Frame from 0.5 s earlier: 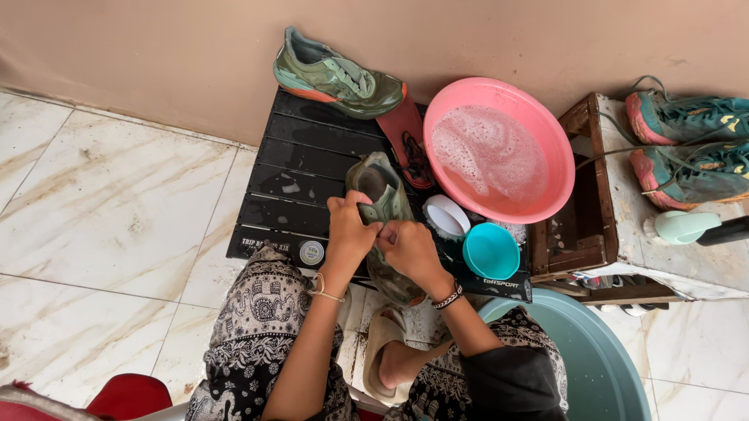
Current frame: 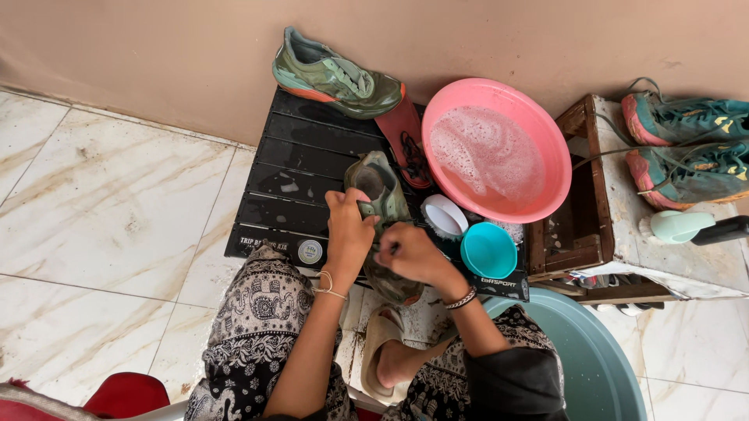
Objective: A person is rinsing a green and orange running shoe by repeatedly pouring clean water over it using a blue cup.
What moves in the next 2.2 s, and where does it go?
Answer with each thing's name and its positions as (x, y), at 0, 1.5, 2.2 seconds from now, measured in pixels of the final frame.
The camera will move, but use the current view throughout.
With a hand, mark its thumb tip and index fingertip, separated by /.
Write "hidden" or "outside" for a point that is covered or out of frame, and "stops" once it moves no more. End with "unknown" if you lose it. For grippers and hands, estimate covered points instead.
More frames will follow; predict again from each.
left hand: (372, 212)/(362, 205) (393, 242)/(375, 243) (387, 240)/(379, 246)
right hand: (376, 261)/(381, 259) (397, 229)/(400, 227) (386, 212)/(396, 206)

